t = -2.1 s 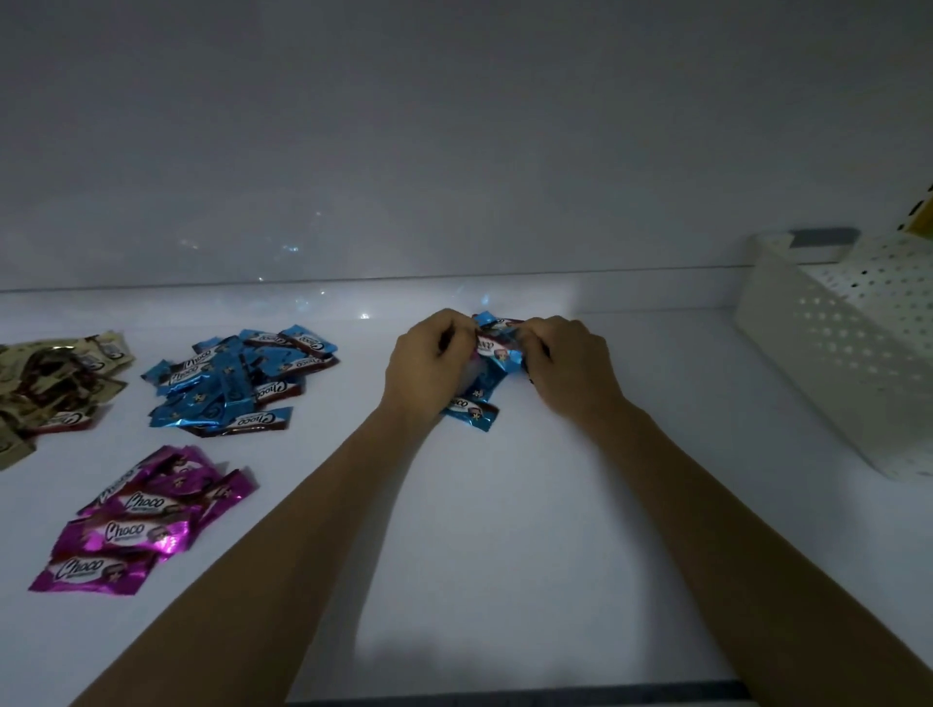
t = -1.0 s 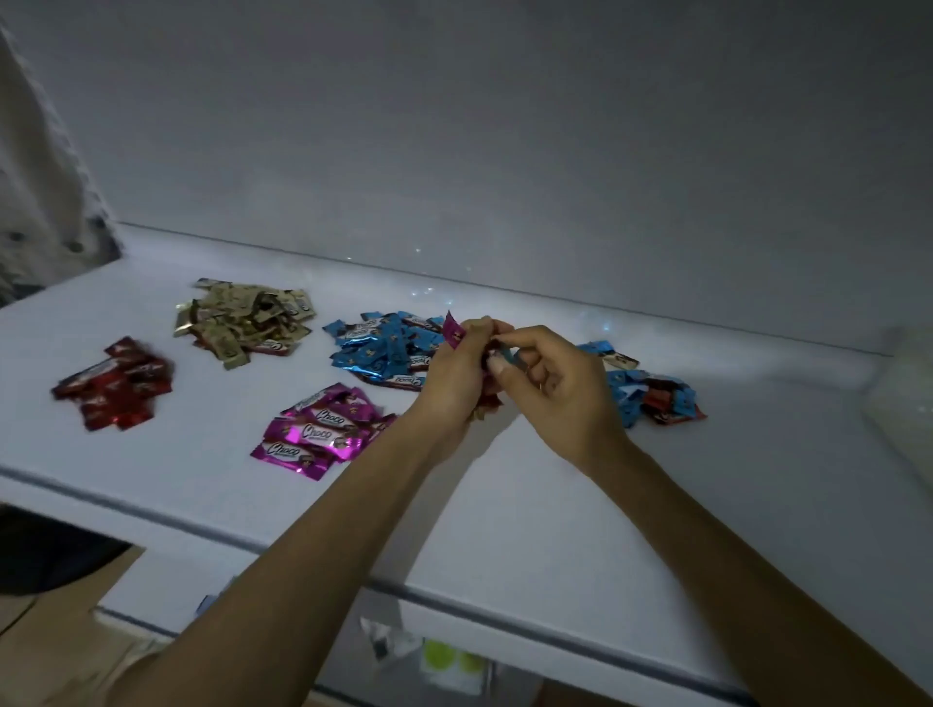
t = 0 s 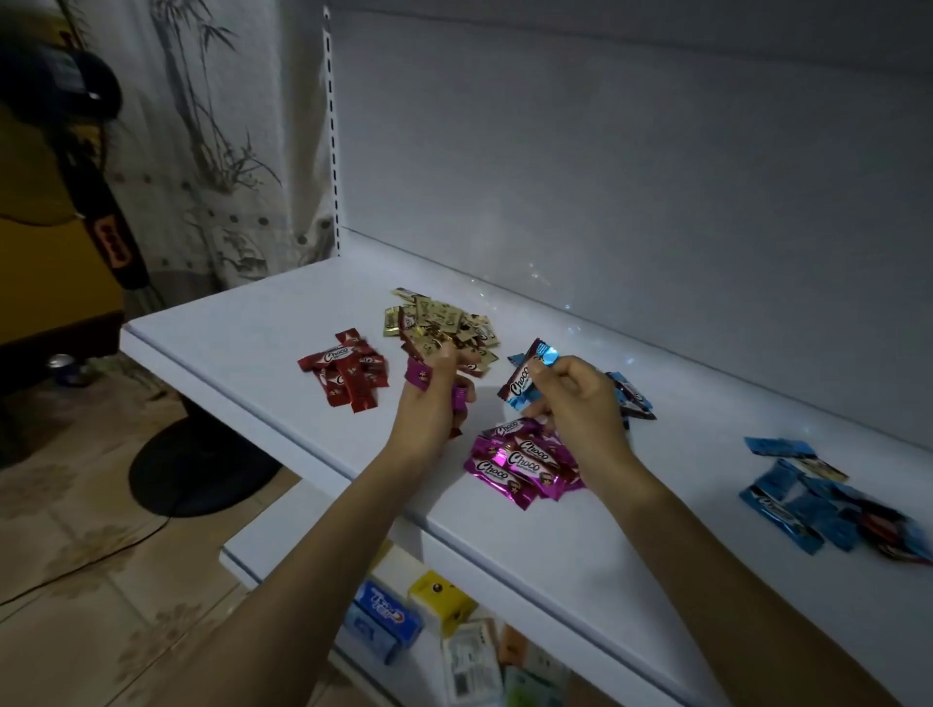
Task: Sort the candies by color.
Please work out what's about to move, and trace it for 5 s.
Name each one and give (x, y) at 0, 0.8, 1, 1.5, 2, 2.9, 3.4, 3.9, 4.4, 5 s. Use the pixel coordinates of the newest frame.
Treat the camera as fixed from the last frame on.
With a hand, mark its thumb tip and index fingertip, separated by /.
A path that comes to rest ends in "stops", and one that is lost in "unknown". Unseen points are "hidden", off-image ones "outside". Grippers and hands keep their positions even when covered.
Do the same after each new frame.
pink Choco candy: (436, 385) (470, 387) (478, 387) (540, 439) (530, 454) hidden hidden hidden hidden hidden
red Choco candy: (456, 414) (457, 392) (451, 393) (436, 397) (420, 400) (374, 322) (366, 368) (366, 368) (366, 368) hidden
gold Choco candy: hidden hidden hidden hidden hidden (390, 426) (399, 423) (428, 362) (449, 317) hidden
left hand: (445, 342)/(483, 363) (488, 399)/(476, 365) (494, 411)/(479, 362) (448, 371)/(482, 364) (388, 352)/(446, 346) (339, 361)/(378, 365) (341, 354)/(395, 350) (361, 341)/(407, 342) (544, 465)/(538, 400) (556, 462)/(538, 408)
right hand: (534, 364)/(533, 379) (489, 362)/(482, 376) (459, 394)/(457, 399) (536, 424)/(553, 468) (515, 406)/(534, 431) (373, 327)/(373, 318) (390, 337)/(372, 328) (419, 364)/(417, 352) (443, 311)/(443, 316) (541, 372)/(537, 371)

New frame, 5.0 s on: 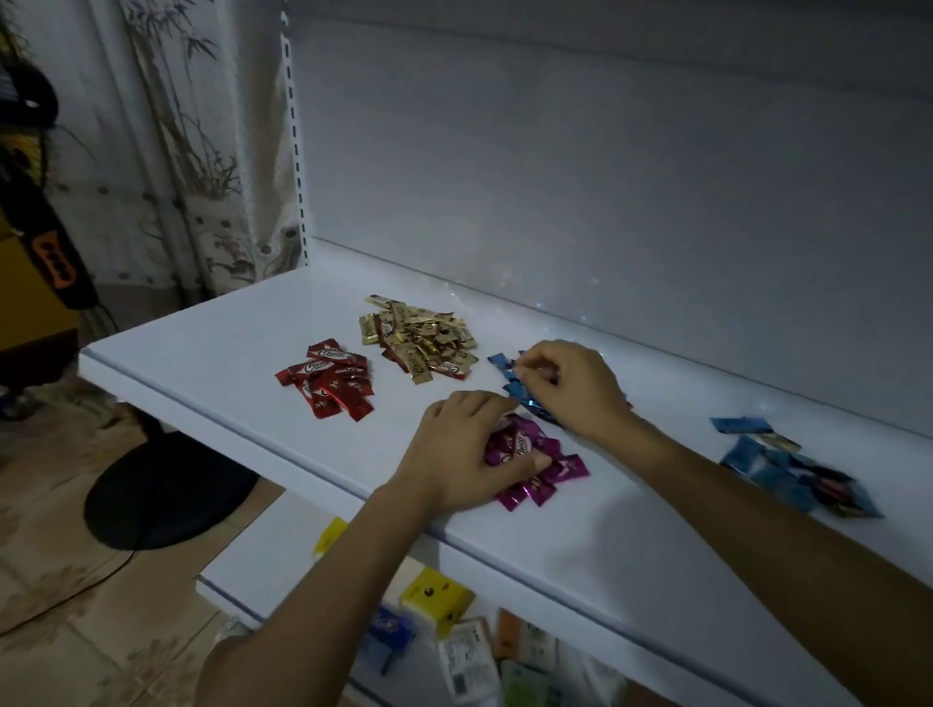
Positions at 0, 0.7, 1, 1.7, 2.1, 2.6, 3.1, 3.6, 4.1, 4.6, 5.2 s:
bunch of mostly blue candies: (790, 471) (790, 471) (790, 471) (789, 470) (790, 472) (796, 480) (782, 473) (759, 448) (708, 414) (711, 437) (710, 413)
gold Choco candy: (778, 442) (778, 442) (778, 442) hidden hidden hidden (799, 440) (790, 448) (777, 448) (762, 452) (763, 379)
red Choco candy: hidden hidden hidden hidden hidden hidden hidden hidden (743, 401) (747, 421) hidden
left hand: (545, 454)/(521, 405) (799, 550)/(765, 461) (807, 537)/(763, 441) (833, 496)/(808, 429) (841, 507)/(822, 427) (849, 535)/(826, 462) (835, 520)/(825, 468) (788, 430)/(779, 417) (726, 385)/(727, 395) (730, 399)/(726, 401) (708, 395)/(723, 402)
right hand: (522, 370)/(518, 369) (841, 491)/(836, 476) (817, 445)/(822, 431) (840, 467)/(816, 450) (813, 465)/(802, 435) (832, 482)/(811, 446) (832, 469)/(793, 448) (823, 463)/(809, 438) (790, 465)/(780, 448) (780, 436)/(788, 437) (745, 386)/(739, 388)

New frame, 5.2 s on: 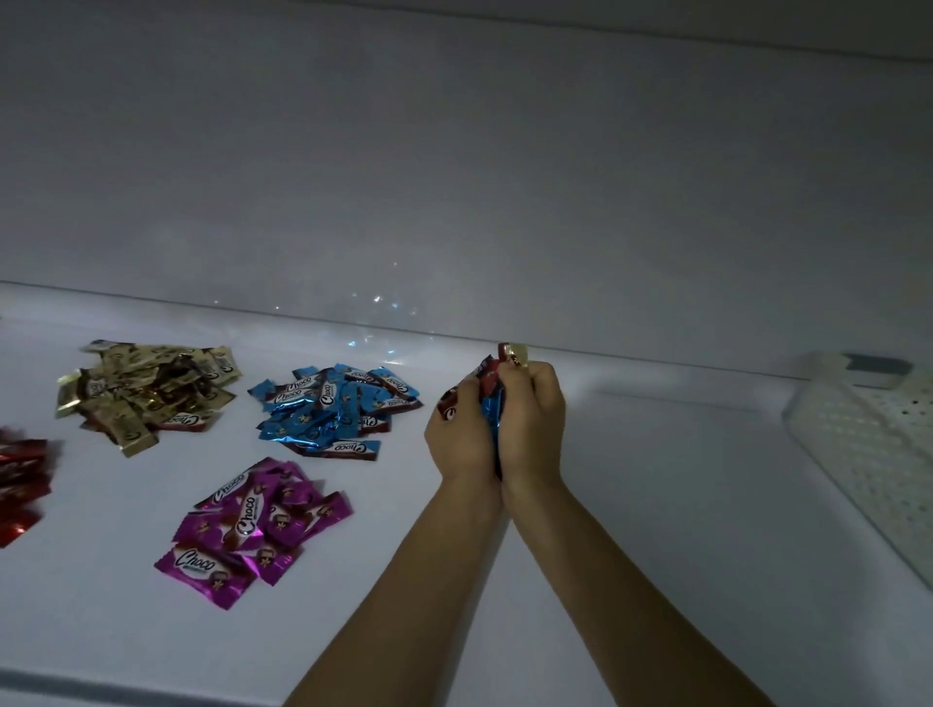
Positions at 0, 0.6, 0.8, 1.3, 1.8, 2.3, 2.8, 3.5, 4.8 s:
bunch of mostly blue candies: (484, 401) (455, 406) (416, 417) (328, 394) (152, 398) (45, 399) (56, 441) (52, 440) (35, 453)
gold Choco candy: (513, 357) hidden hidden hidden (176, 343) (69, 350) (160, 374) (121, 363) hidden
blue Choco candy: hidden hidden hidden hidden hidden hidden (155, 459) (114, 517) (106, 502)
red Choco candy: hidden hidden hidden hidden hidden (7, 369) (2, 407) (21, 406) outside
left hand: (477, 382)/(492, 386) (435, 381)/(466, 381) (399, 385)/(419, 383) (326, 366)/(348, 355) (151, 365)/(173, 368) (57, 369)/(69, 372) (41, 403)/(72, 406) (32, 409)/(69, 408) (10, 412)/(70, 409)
right hand: (500, 368)/(494, 372) (463, 355)/(464, 346) (399, 364)/(411, 364) (358, 353)/(317, 355) (173, 363)/(193, 343) (97, 351)/(87, 346) (163, 377)/(141, 383) (123, 327)/(136, 354) (85, 533)/(112, 497)

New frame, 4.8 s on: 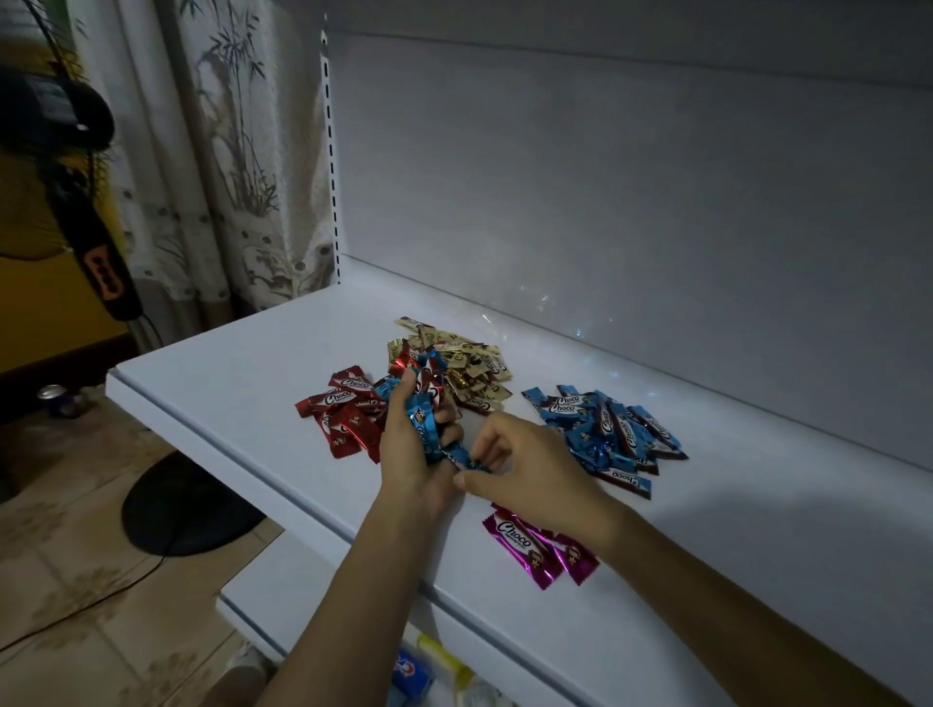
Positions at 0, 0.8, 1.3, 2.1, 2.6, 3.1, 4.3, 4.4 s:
bunch of mostly blue candies: (421, 402) (484, 409) (493, 419) (319, 414) (421, 446) (491, 436) stops
blue Choco candy: (464, 459) (616, 411) hidden hidden hidden hidden hidden hidden
red Choco candy: (404, 363) (515, 391) (521, 390) (410, 422) (408, 427) stops
blue Choco candy: hidden hidden hidden (343, 383) (445, 420) (635, 393) hidden hidden
left hand: (420, 368)/(445, 376) (496, 384)/(495, 385) (519, 397)/(529, 399) (312, 374)/(330, 380) (426, 401)/(438, 408) (503, 399)/(504, 407) (493, 396)/(506, 406) (493, 396)/(506, 406)
right hand: (450, 478)/(469, 457) (601, 388)/(608, 384) (526, 386)/(519, 384) (409, 416)/(425, 420) (447, 394)/(437, 422) (639, 388)/(640, 386) (603, 398)/(597, 403) (570, 394)/(559, 389)

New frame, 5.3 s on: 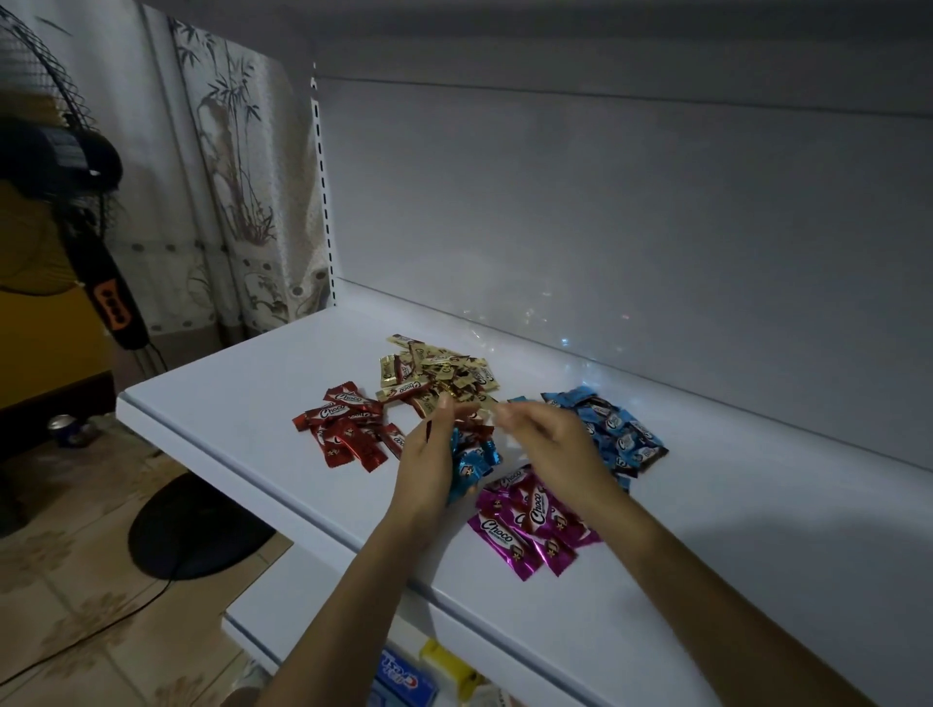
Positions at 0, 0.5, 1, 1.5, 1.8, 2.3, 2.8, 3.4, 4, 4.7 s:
bunch of mostly blue candies: (469, 452) (466, 463) (389, 455) (375, 453) (387, 450) (393, 446) (549, 436) (520, 400) (488, 406) (485, 414)
red Choco candy: (475, 426) (507, 424) (406, 429) hidden hidden hidden (390, 439) stops
blue Choco candy: hidden hidden hidden hidden hidden hidden hidden (538, 423) (596, 418) hidden
blue Choco candy: hidden hidden hidden hidden hidden hidden hidden (525, 388) (495, 395) (585, 396)
left hand: (443, 392)/(483, 399) (454, 397)/(483, 411) (361, 399)/(387, 419) (345, 407)/(370, 427) (363, 402)/(379, 425) (360, 392)/(381, 392) (523, 375)/(562, 402) (524, 403)/(530, 380) (489, 420)/(512, 414) (482, 428)/(491, 403)
right hand: (495, 410)/(480, 411) (529, 420)/(522, 416) (427, 428)/(420, 411) (394, 443)/(374, 417) (411, 404)/(390, 388) (406, 411)/(399, 388) (528, 443)/(519, 431) (541, 411)/(527, 406) (601, 426)/(597, 410) (602, 405)/(597, 389)

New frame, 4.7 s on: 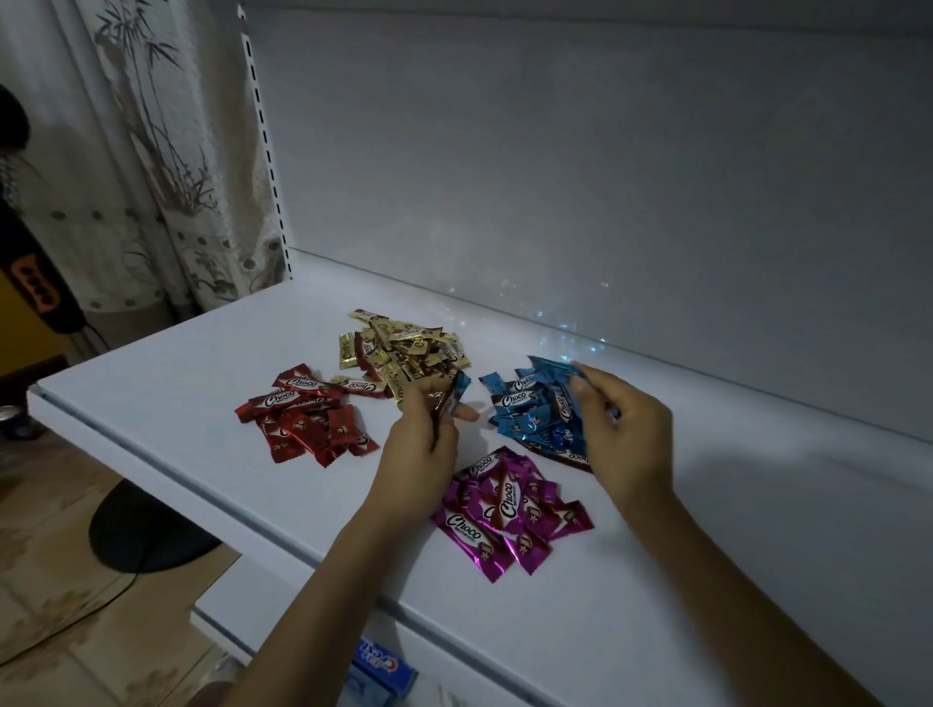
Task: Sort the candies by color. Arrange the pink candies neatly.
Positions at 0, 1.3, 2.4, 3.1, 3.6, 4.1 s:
bunch of pink Choco candies: (507, 512) (507, 512) (532, 498) (526, 469) (698, 492) (814, 542)
left hand: (448, 413)/(457, 384) (552, 565)/(504, 430) (565, 533)/(553, 498) (526, 461)/(530, 464) (695, 455)/(709, 506) (877, 534)/(910, 540)
right hand: (580, 383)/(574, 366) (561, 449)/(554, 434) (573, 515)/(551, 493) (599, 487)/(582, 495) (765, 498)/(719, 514) (907, 600)/(892, 551)

